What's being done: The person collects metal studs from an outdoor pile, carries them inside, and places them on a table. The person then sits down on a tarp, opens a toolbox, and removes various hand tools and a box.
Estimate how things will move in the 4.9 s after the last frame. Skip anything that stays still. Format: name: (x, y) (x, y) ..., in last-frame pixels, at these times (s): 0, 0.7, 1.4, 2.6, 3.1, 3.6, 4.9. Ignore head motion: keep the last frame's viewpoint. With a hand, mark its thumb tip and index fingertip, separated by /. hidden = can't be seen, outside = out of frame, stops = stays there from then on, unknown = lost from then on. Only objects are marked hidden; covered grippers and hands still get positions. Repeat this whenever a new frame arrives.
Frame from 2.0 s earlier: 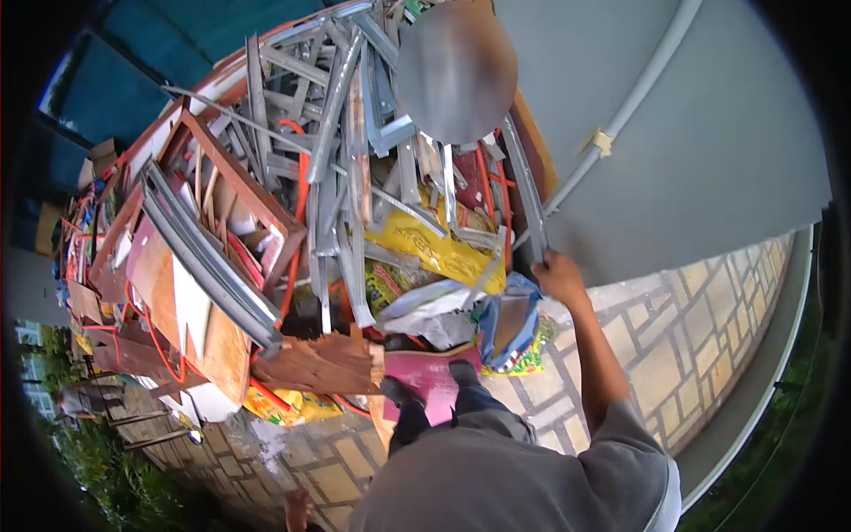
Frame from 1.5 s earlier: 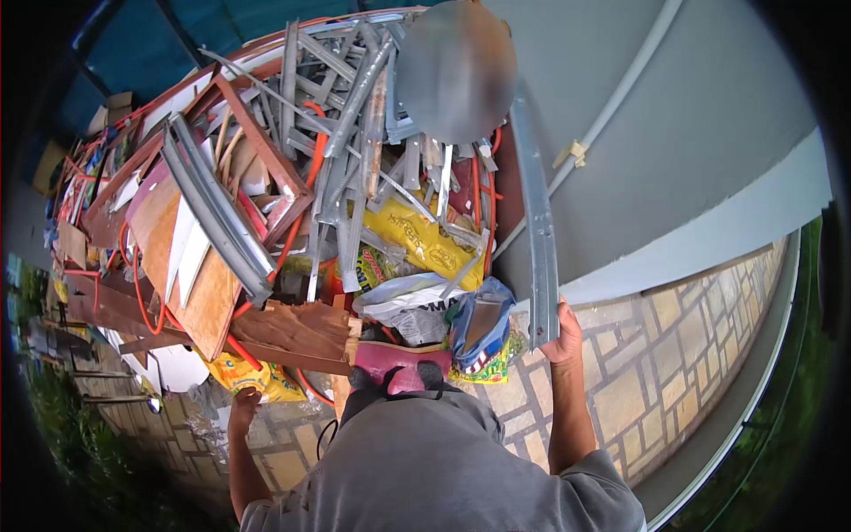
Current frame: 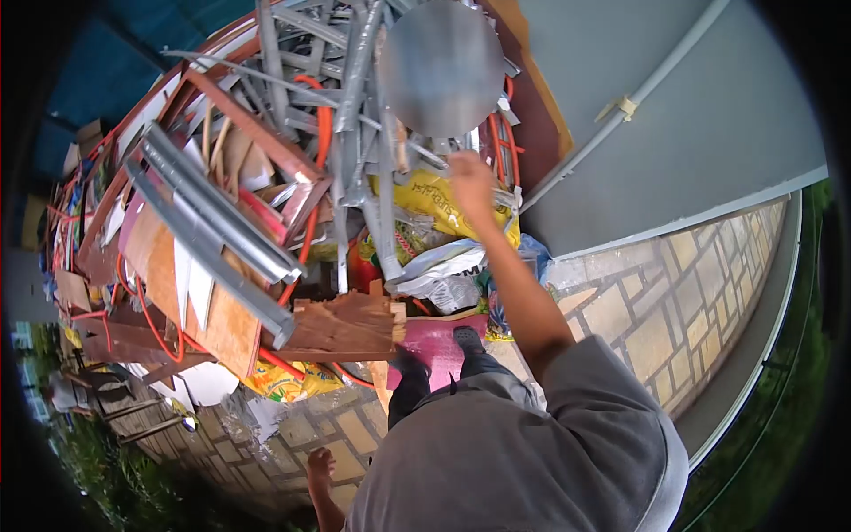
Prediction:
bundle of metal studs: (217, 206) (217, 206) (217, 206) (217, 206) (217, 206) (217, 206) (215, 261)
long gray metal stud: hidden (504, 106) (494, 100) (593, 213) (560, 183) (199, 172) hidden
shiny silver metal stud: hidden (184, 306) (184, 306) (184, 306) (212, 334) (179, 308) hidden
left hand: (327, 451)/(329, 450) (319, 470)/(326, 473) (248, 427)/(252, 429) (249, 331)/(256, 324) (252, 394)/(257, 388) (227, 380)/(226, 371) (231, 259)/(212, 263)
right hand: (453, 163)/(450, 160) (519, 114)/(519, 116) (503, 122)/(503, 123) (635, 340)/(611, 326) (567, 354)/(557, 330) (329, 286)/(314, 271) (338, 265)/(338, 260)

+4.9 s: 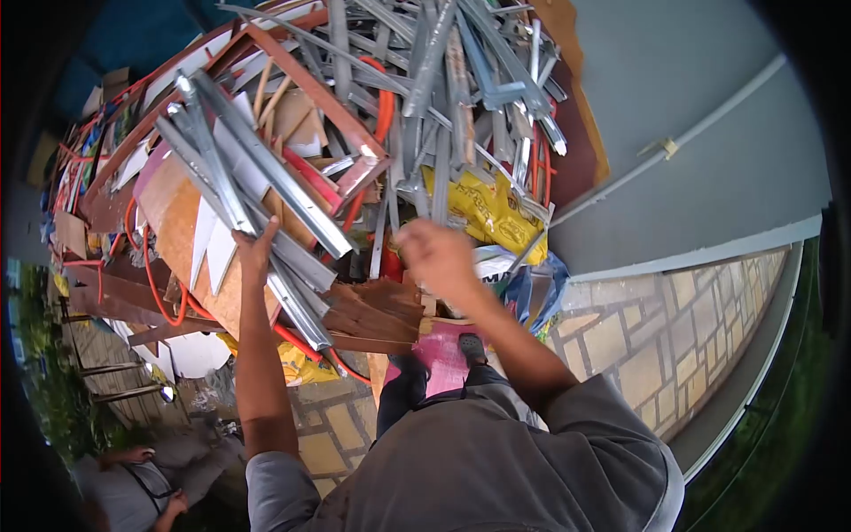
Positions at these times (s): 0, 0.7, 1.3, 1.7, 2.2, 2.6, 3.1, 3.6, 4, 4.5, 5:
bundle of metal studs: (250, 219) (253, 203) (255, 216) (252, 212) (253, 217) (257, 217) (252, 204) (259, 211) (261, 206) (262, 208) (257, 202)
wide metal stud with crumpled end: (508, 60) (521, 48) (596, 46) (598, 58) (640, 140) (575, 100) (255, 191) hidden hidden hidden hidden
rusty metal stud: (460, 93) (460, 93) (460, 93) (460, 93) (460, 93) (458, 92) (456, 90) (453, 88) (467, 89) (580, 50) (612, 51)
left hand: (274, 219)/(246, 221) (278, 221)/(248, 217) (281, 223)/(247, 218) (280, 224)/(245, 222) (281, 223)/(249, 218) (266, 222)/(254, 227) (230, 218)/(241, 223) (276, 210)/(242, 225) stops
right hand: (413, 239)/(410, 234) (528, 109)/(523, 112) (658, 118)/(642, 111) (626, 100)/(615, 93) (644, 268)/(637, 252) (597, 254)/(589, 225) (328, 277)/(332, 262) (458, 115)/(473, 117) (475, 108)/(472, 112) (634, 71)/(618, 70) (622, 73)/(621, 69)

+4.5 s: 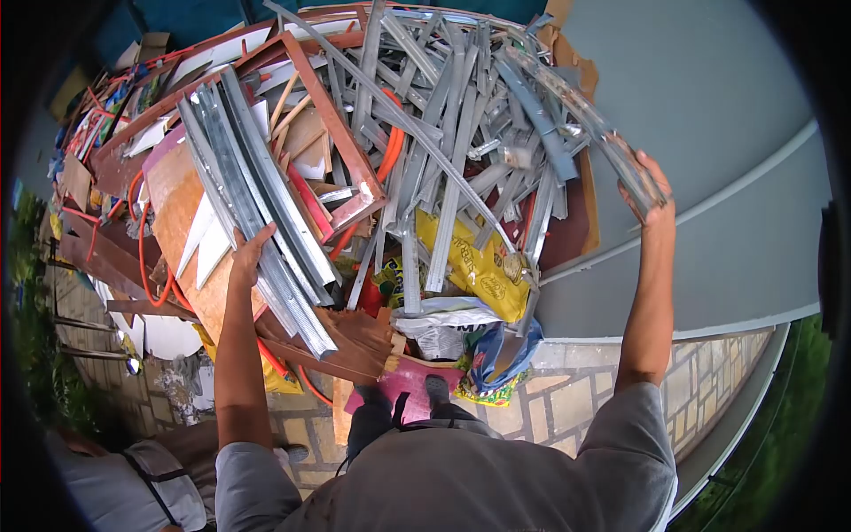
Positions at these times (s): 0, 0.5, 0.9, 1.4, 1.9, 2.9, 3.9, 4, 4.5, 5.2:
bundle of metal studs: (258, 219) (255, 213) (257, 213) (256, 213) (255, 213) (262, 201) (255, 194) (254, 196) (259, 199) (261, 202)
rusty metal stud: (588, 122) (622, 125) hidden hidden hidden hidden hidden hidden hidden hidden
short gray metal stud: hidden hidden hidden hidden hidden (475, 63) (516, 66) (542, 83) (550, 115) hidden
left hand: (271, 228)/(239, 227) (272, 226)/(242, 228) (271, 227)/(242, 229) (273, 226)/(245, 226) (272, 226)/(243, 226) (274, 223)/(253, 217) (272, 228)/(244, 224) (272, 227)/(241, 227) (274, 225)/(246, 221) (273, 229)/(251, 224)
right hand: (636, 150)/(621, 147) (626, 149)/(627, 143) (521, 139)/(520, 135) (481, 145)/(484, 157) (494, 161)/(490, 161) (472, 89)/(484, 90) (552, 79)/(548, 83) (586, 107)/(581, 111) (552, 100)/(563, 99) (484, 80)/(499, 75)

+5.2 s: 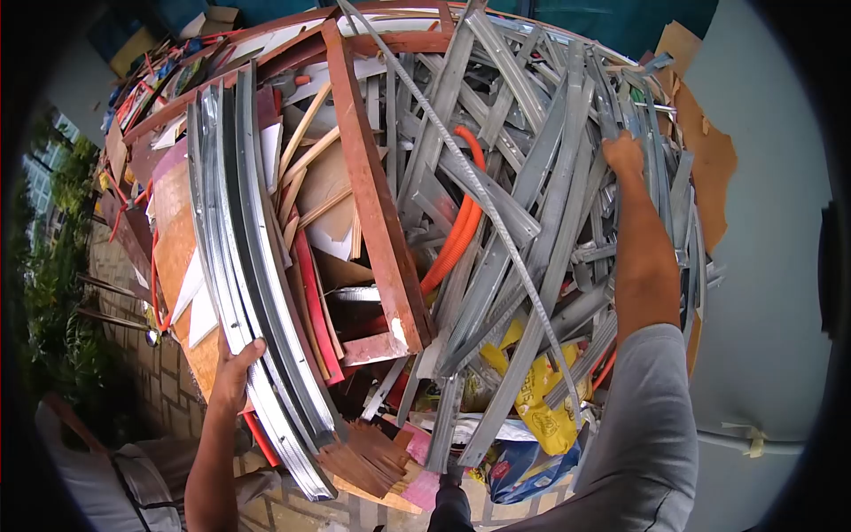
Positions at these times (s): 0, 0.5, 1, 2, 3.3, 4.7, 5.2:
bundle of metal studs: (253, 293) (251, 288) (244, 281) (245, 309) (214, 349) (237, 327) (240, 324)
wide gray metal stud: (604, 100) (606, 105) (644, 104) (570, 384) (191, 389) hidden hidden
long thin metal angle strip: (485, 199) (485, 199) (485, 199) (485, 199) (485, 199) (578, 143) (621, 197)
bent gray metal stud: (545, 299) (545, 299) (545, 299) (545, 299) (545, 299) (545, 299) (530, 284)
left hand: (260, 347)/(242, 314) (261, 349)/(244, 318) (259, 350)/(240, 311) (259, 345)/(224, 315) (221, 325)/(235, 305) (234, 320)/(254, 301) (233, 320)/(239, 295)
right hand: (606, 138)/(626, 134) (602, 136)/(624, 146) (659, 131)/(640, 152) (501, 426)/(534, 392) (260, 459)/(268, 433) (694, 407)/(705, 387) (487, 364)/(484, 354)

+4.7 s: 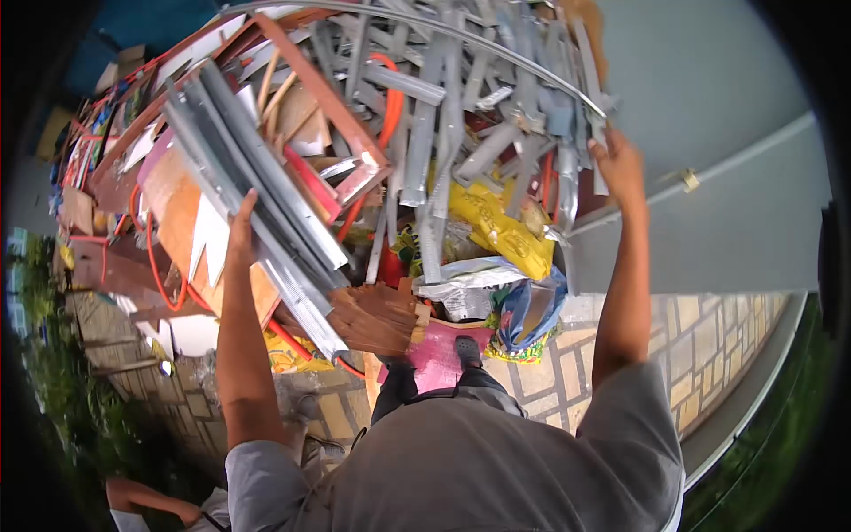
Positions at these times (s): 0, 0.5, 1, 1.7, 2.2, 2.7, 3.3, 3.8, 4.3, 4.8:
long thin metal angle strip: (445, 29) outside stops
bent gray metal stud: (447, 133) (451, 126) (452, 129) (555, 98) hidden hidden hidden hidden hidden hidden
gray metal stud with shiny tip: hidden hidden hidden hidden (483, 71) (571, 99) (569, 107) stops
left hand: (255, 194)/(263, 194) (255, 193)/(249, 198) (250, 192)/(248, 198) (256, 195)/(255, 200) (252, 194)/(240, 205) (254, 194)/(244, 204) (256, 193)/(254, 197) (254, 195)/(246, 202) (252, 196)/(237, 212) (254, 194)/(251, 199)
right hand: (588, 137)/(596, 130) (437, 177)/(439, 189) (432, 181)/(435, 180) (467, 142)/(472, 154) (506, 128)/(497, 131) (608, 158)/(596, 163) (520, 184)/(521, 179) (438, 191)/(431, 203) (466, 199)/(471, 207) (431, 171)/(435, 174)

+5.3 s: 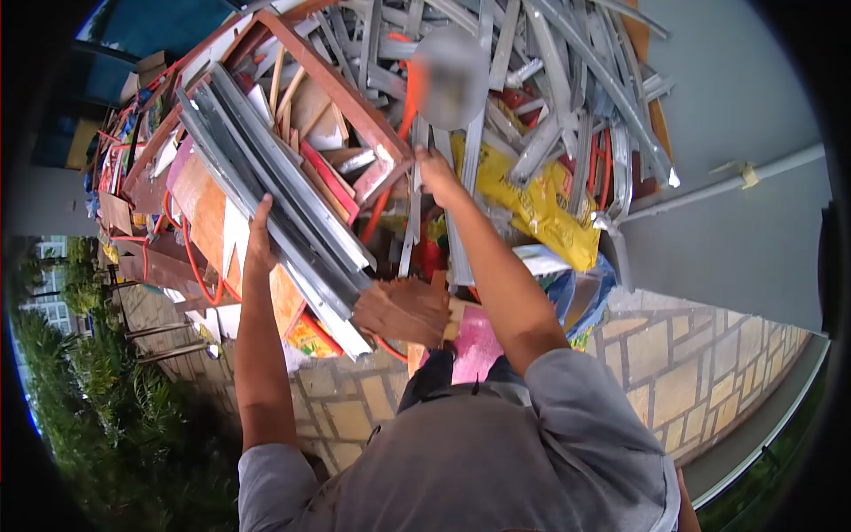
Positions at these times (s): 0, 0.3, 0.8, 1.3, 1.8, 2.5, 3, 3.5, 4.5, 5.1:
bundle of metal studs: (277, 213) (275, 212) (273, 214) (268, 215) (270, 214) (258, 225) (280, 242) (289, 265) outside (238, 530)
narrow gray metal stud: (477, 113) (477, 113) (473, 110) (454, 100) (454, 100) (454, 100) (454, 100) (454, 100) hidden hidden
left hand: (268, 198)/(283, 198) (268, 197)/(286, 199) (267, 201)/(268, 203) (263, 205)/(249, 222) (241, 233)/(255, 233) (229, 230)/(254, 218) (253, 256)/(288, 231) (281, 275)/(308, 244) outside/(250, 496) outside/(244, 503)
right hand: (424, 145)/(419, 155) (448, 206)/(470, 196) (450, 215)/(461, 198) (431, 164)/(442, 146) (275, 180)/(285, 167) (250, 210)/(284, 189) (258, 257)/(281, 211) (314, 313)/(298, 239) outside outside/(226, 528)

